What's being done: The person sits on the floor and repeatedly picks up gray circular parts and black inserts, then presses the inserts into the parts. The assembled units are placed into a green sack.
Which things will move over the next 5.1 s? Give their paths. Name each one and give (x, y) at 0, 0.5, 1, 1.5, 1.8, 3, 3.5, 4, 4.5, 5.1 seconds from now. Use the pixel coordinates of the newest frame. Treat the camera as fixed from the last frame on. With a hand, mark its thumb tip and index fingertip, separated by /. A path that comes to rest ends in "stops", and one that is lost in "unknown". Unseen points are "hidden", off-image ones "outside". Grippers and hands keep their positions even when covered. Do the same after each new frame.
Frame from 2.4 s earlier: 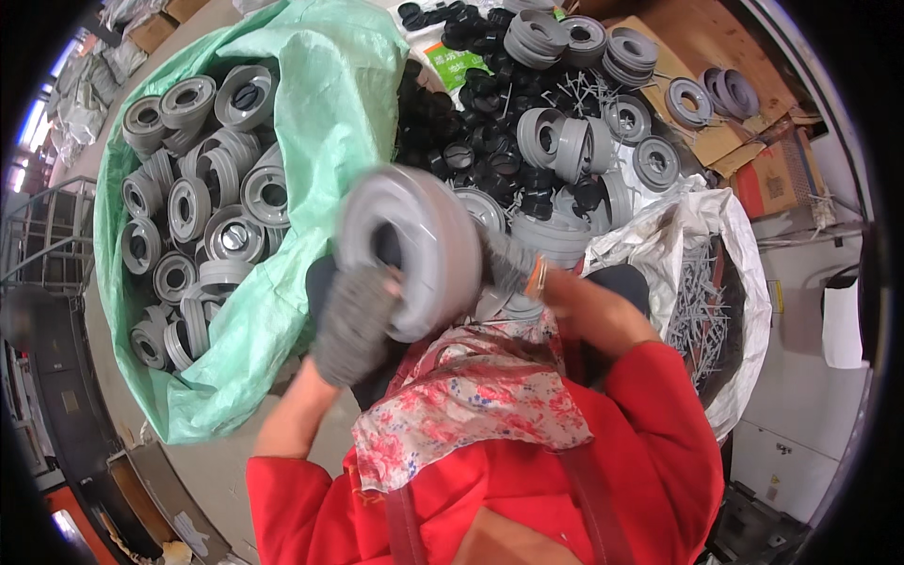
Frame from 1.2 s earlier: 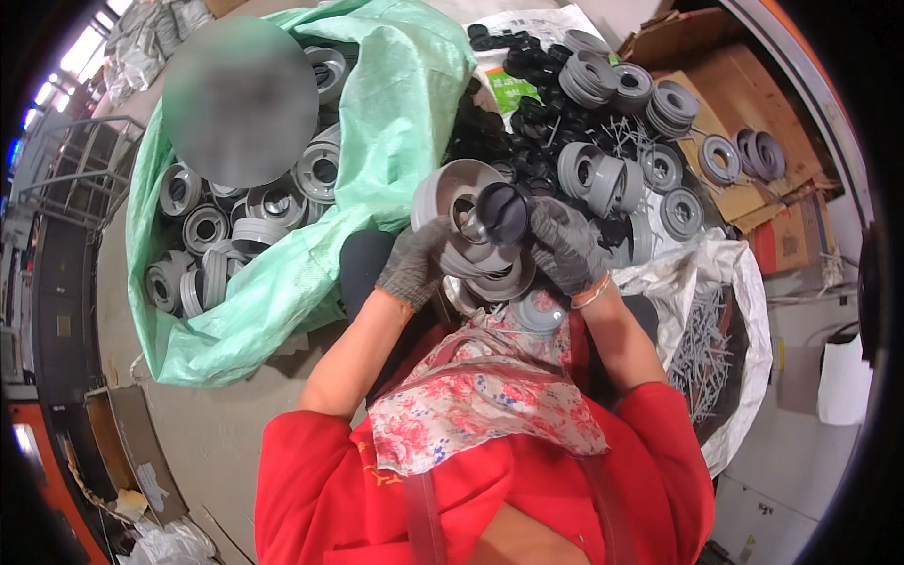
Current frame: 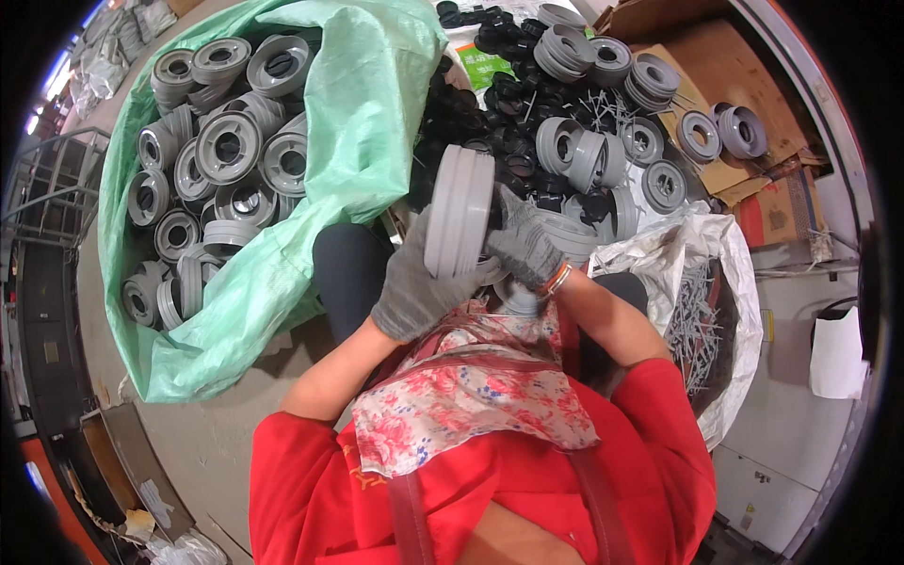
gray circular plastic part: (459, 212) (440, 259) (221, 151) stops
gray circular plastic part: hidden hidden (482, 246) (473, 211) (453, 198) (454, 216) (466, 214) (471, 215) (416, 205) (273, 46)
gray circular plastic part: (230, 237) (230, 237) (230, 237) (230, 237) (230, 237) (230, 237) (230, 237) (230, 237) (230, 237) (208, 233)
black round insert: hidden (426, 260) (324, 200) (228, 148) stops
black round insert: hidden hidden hidden hidden hidden (456, 239) (442, 234) (425, 228) (341, 212) (285, 146)
left hand: (478, 265)/(455, 215) (405, 290)/(435, 269) (465, 265)/(474, 246) (508, 250)/(470, 219) (435, 209)/(445, 198) (460, 261)/(450, 246) (467, 275)/(439, 220) (429, 302)/(432, 245) (371, 277)/(370, 228) (202, 237)/(212, 231)
right hand: (469, 238)/(468, 193) (464, 233)/(439, 216) (551, 174)/(552, 159) (545, 192)/(549, 180) (528, 201)/(533, 195) (473, 260)/(470, 208) (466, 243)/(471, 198) (465, 234)/(464, 193) (406, 217)/(399, 188) (330, 147)/(331, 156)

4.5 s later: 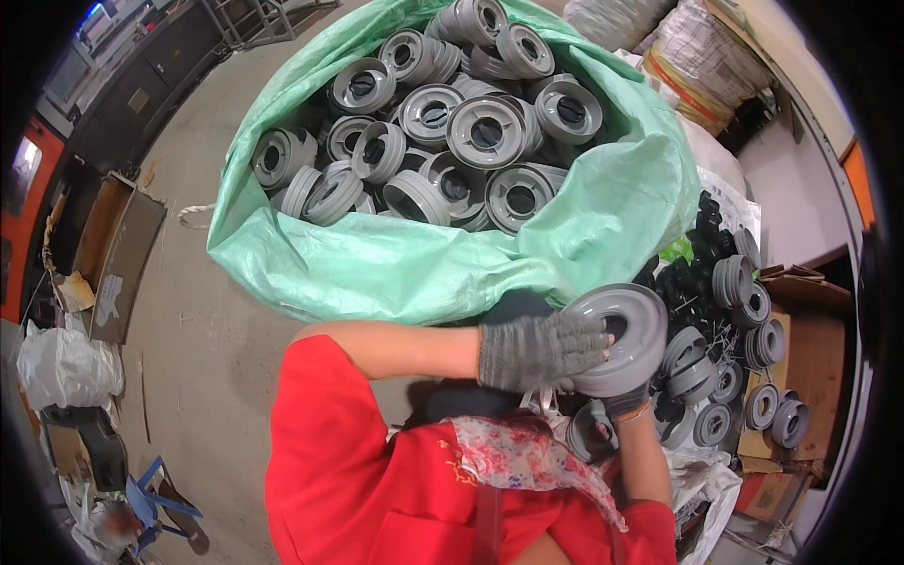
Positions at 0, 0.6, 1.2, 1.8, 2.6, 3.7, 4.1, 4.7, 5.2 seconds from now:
gray circular plastic part: (610, 339) (602, 106) (588, 158) stops
gray circular plastic part: (377, 151) (373, 160) (376, 107) (586, 303) (533, 303) (498, 212) stops
gray circular plastic part: (614, 358) (614, 358) (614, 358) (614, 358) (614, 358) (622, 357) (615, 380) (636, 402) (590, 404)
black round insert: (612, 329) (611, 237) (600, 156) hidden hidden hidden hidden hidden hidden
black round insert: hidden hidden hidden hidden hidden (608, 355) (598, 375) (611, 377) (566, 390)
left hand: (563, 373)/(601, 346) (369, 161)/(379, 163) (357, 125)/(354, 128) (568, 289)/(581, 269) (551, 352)/(586, 349) (616, 372)/(613, 367) (612, 406)/(614, 385) (584, 428)/(641, 405) (565, 411)/(598, 418)
right hand: (597, 341)/(603, 312) (598, 244)/(582, 244) (586, 289)/(591, 265) (581, 375)/(637, 314) (600, 359)/(579, 341) (631, 388)/(642, 379) (606, 413)/(636, 377) (641, 407)/(645, 379) (643, 385)/(636, 366)

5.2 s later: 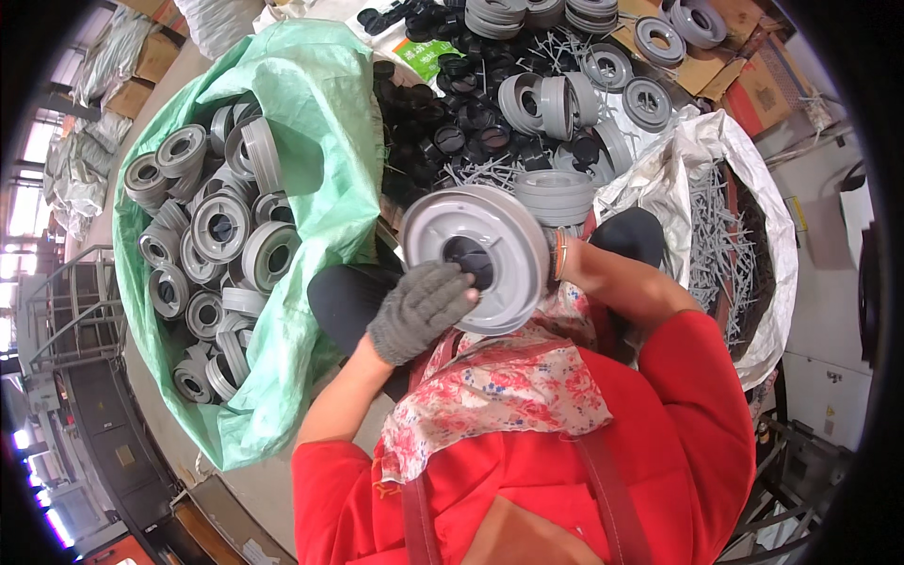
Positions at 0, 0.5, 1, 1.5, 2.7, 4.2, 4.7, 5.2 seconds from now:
gray circular plastic part: (473, 258) (218, 238) stops
gray circular plastic part: (554, 198) (482, 227) (436, 248) (458, 235) (447, 246) (444, 238) (458, 249) (449, 244)
black round insert: (468, 263) (337, 248) (221, 239) stops
left hand: (441, 301)/(461, 277) (457, 297)/(451, 230) (452, 270)/(439, 249) (461, 250)/(450, 230) (439, 253)/(433, 240) (442, 249)/(433, 235) (443, 242)/(449, 238) (452, 259)/(443, 238)
right hand: (501, 183)/(464, 187) (509, 259)/(487, 236) (434, 188)/(436, 183) (476, 228)/(472, 216) (482, 272)/(472, 244) (470, 237)/(475, 234) (474, 232)/(479, 226) (478, 242)/(478, 238)

